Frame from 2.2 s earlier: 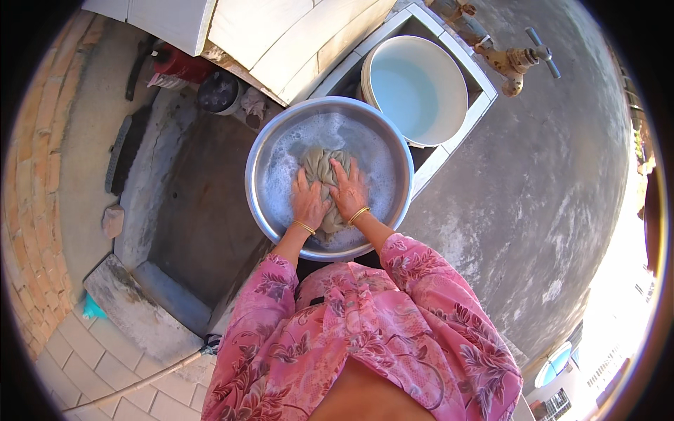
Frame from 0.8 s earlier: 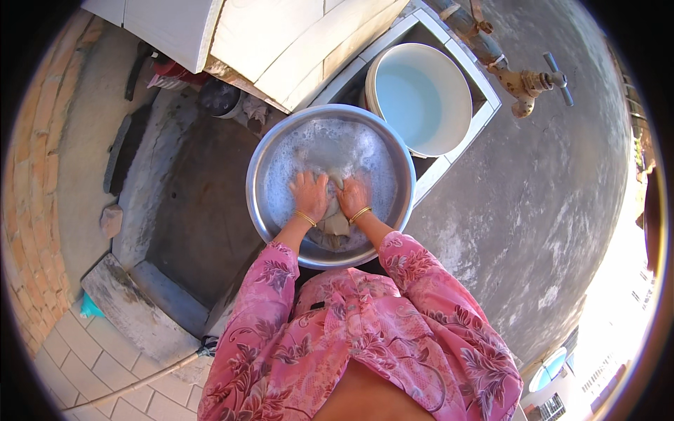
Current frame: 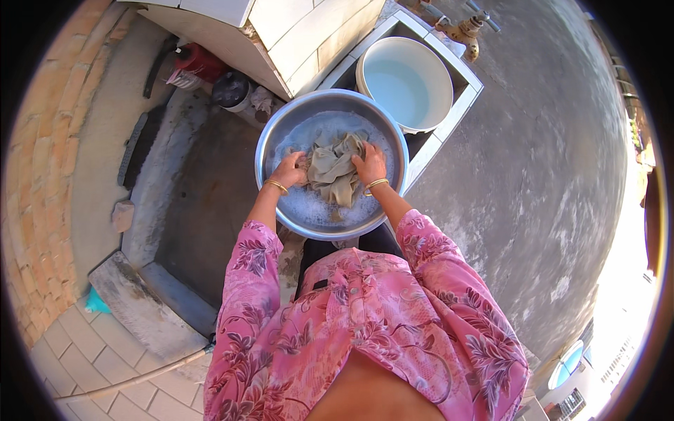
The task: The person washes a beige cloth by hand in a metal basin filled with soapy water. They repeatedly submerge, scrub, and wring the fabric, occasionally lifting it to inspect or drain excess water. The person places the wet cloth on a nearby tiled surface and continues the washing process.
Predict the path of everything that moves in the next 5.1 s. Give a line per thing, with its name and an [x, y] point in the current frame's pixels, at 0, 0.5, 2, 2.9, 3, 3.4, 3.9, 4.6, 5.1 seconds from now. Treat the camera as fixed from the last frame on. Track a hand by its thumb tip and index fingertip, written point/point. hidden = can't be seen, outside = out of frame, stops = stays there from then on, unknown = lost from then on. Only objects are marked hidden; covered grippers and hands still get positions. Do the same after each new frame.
small orange-tan cloth: [302, 163] [301, 180] hidden [301, 158] [304, 186] [304, 187] [288, 175] [308, 169] [305, 177]
left hand: [306, 171]/[305, 152] [300, 179]/[298, 173] [288, 164]/[298, 155] [286, 166]/[298, 164] [288, 166]/[298, 163] [290, 173]/[296, 173] [298, 193]/[297, 169] [291, 168]/[303, 155] [306, 169]/[308, 159]
right hand: [351, 157]/[359, 144] [345, 178]/[331, 163] [296, 161]/[298, 154] [295, 166]/[297, 164] [303, 155]/[303, 156] [303, 167]/[300, 169] [314, 202]/[312, 187] [311, 141]/[310, 145] [314, 187]/[315, 169]

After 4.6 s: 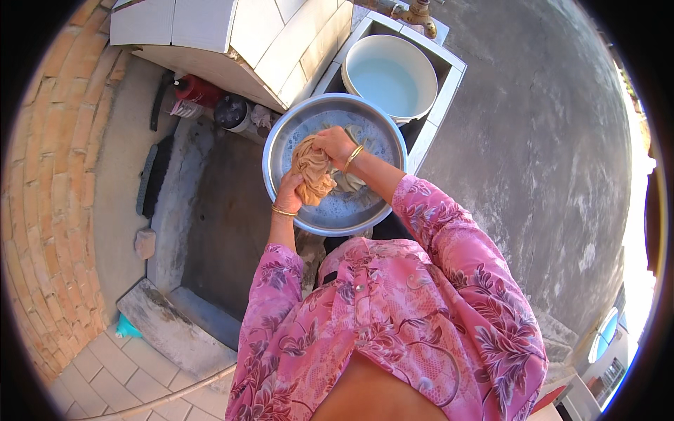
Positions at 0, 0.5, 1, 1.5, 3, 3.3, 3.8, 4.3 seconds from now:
khaki-beige garment: [349, 177] [349, 177] [349, 177] [349, 177] [349, 177] [349, 177] [336, 154] [331, 155]
small orange-tan cloth: [313, 171] [313, 178] [311, 172] [308, 180] hidden [309, 157] outside hidden
left hand: [297, 172]/[308, 160] [312, 171]/[313, 163] [311, 165]/[310, 161] [307, 171]/[312, 151] [326, 178]/[323, 177] [314, 139]/[307, 135] outside [287, 139]/[282, 126]
right hand: [311, 144]/[311, 148] [321, 186]/[320, 170] [309, 186]/[306, 180] [305, 193]/[300, 186] [321, 214]/[321, 202] [302, 184]/[297, 176] [338, 180]/[339, 172] [344, 199]/[337, 175]

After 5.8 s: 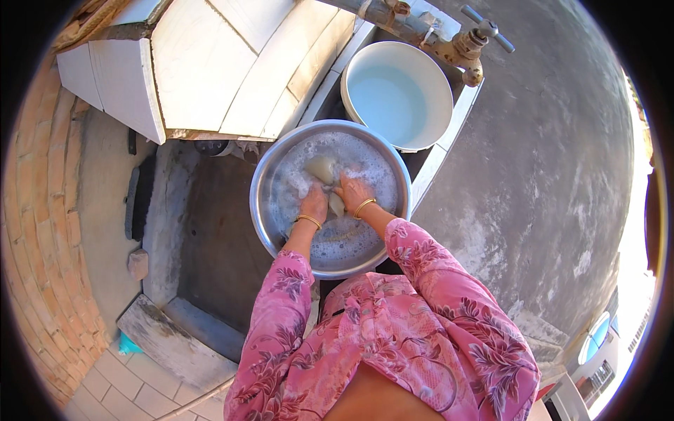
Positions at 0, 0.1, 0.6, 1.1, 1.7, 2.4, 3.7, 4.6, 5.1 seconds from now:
khaki-beige garment: [330, 186] [328, 184] [314, 201] [332, 212] [319, 210] [335, 216] [336, 213] [336, 216] [317, 200]
left hand: [323, 201]/[317, 182] [321, 196]/[315, 180] [308, 198]/[297, 182] [322, 205]/[318, 187] [309, 188]/[308, 181] [320, 199]/[316, 192] [313, 186]/[311, 178] [327, 208]/[317, 190] [294, 174]/[296, 171]
right hand: [336, 191]/[340, 171] [336, 188]/[337, 176] [321, 228]/[319, 214] [334, 192]/[335, 173] [323, 208]/[326, 199] [334, 184]/[333, 178] [337, 179]/[336, 173] [344, 199]/[335, 185] [317, 172]/[326, 170]

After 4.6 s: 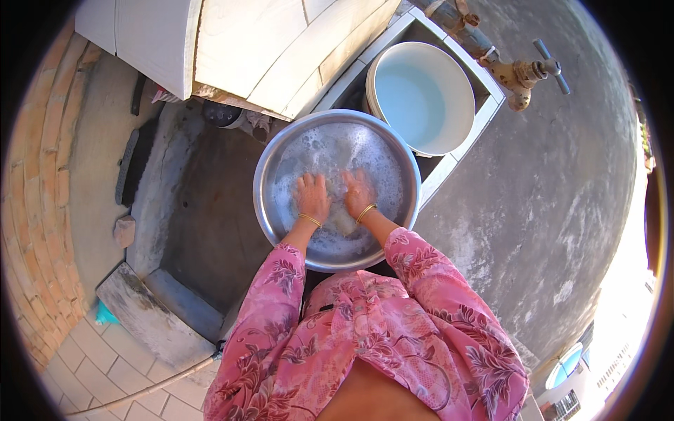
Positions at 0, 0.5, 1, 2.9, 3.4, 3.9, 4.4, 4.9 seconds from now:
khaki-beige garment: [337, 208] [322, 189] [333, 191] [321, 197] [332, 209] [330, 204] [323, 200] [337, 214]
left hand: [329, 199]/[321, 179] [303, 158]/[305, 156] [334, 207]/[326, 197] [310, 164]/[311, 161] [331, 210]/[325, 196] [310, 173]/[311, 170] [335, 227]/[323, 210] [329, 191]/[321, 180]
right hand: [348, 192]/[341, 176] [326, 161]/[335, 160] [337, 201]/[342, 179] [323, 170]/[326, 167] [342, 199]/[338, 180] [339, 165]/[335, 160] [336, 212]/[334, 197] [343, 177]/[333, 166]

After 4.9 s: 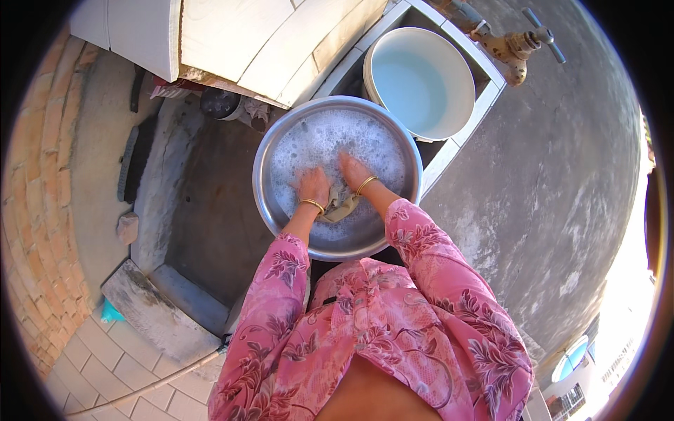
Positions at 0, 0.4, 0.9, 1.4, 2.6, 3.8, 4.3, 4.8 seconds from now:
khaki-beige garment: [337, 204] [325, 190] [311, 217] [287, 202] [312, 198] [290, 203] [309, 207] [375, 242]
left hand: [328, 182]/[320, 171] [297, 170]/[295, 164] [258, 208]/[277, 188] [210, 218]/[233, 194] [257, 195]/[263, 187] [304, 218]/[294, 159] [275, 237]/[288, 184] [316, 194]/[325, 179]
right hand: [342, 167]/[331, 156] [355, 178]/[353, 169] [343, 178]/[336, 144] [334, 161]/[327, 149] [358, 164]/[355, 151] [120, 365]/[48, 322] unknown

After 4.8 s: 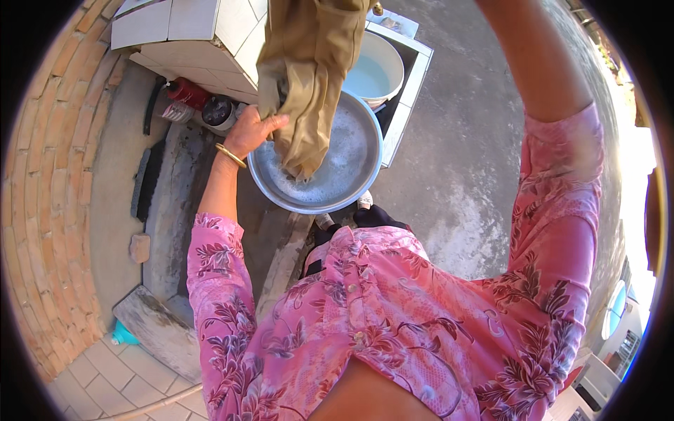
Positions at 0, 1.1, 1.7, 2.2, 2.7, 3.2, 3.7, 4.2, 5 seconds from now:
khaki-beige garment: [306, 79] [294, 169] [302, 144] [240, 54] [307, 54] [260, 101] [258, 104] [285, 92] [286, 132]
left hand: [285, 118]/[291, 112] [312, 186]/[311, 165] [315, 144]/[287, 106] [302, 109]/[307, 91] [273, 117]/[276, 105] [252, 73]/[248, 51] [257, 86]/[254, 63] [299, 54]/[297, 47] [277, 175]/[296, 158]
right hand: outside [325, 164]/[320, 154] [271, 114]/[280, 105] outside unknown

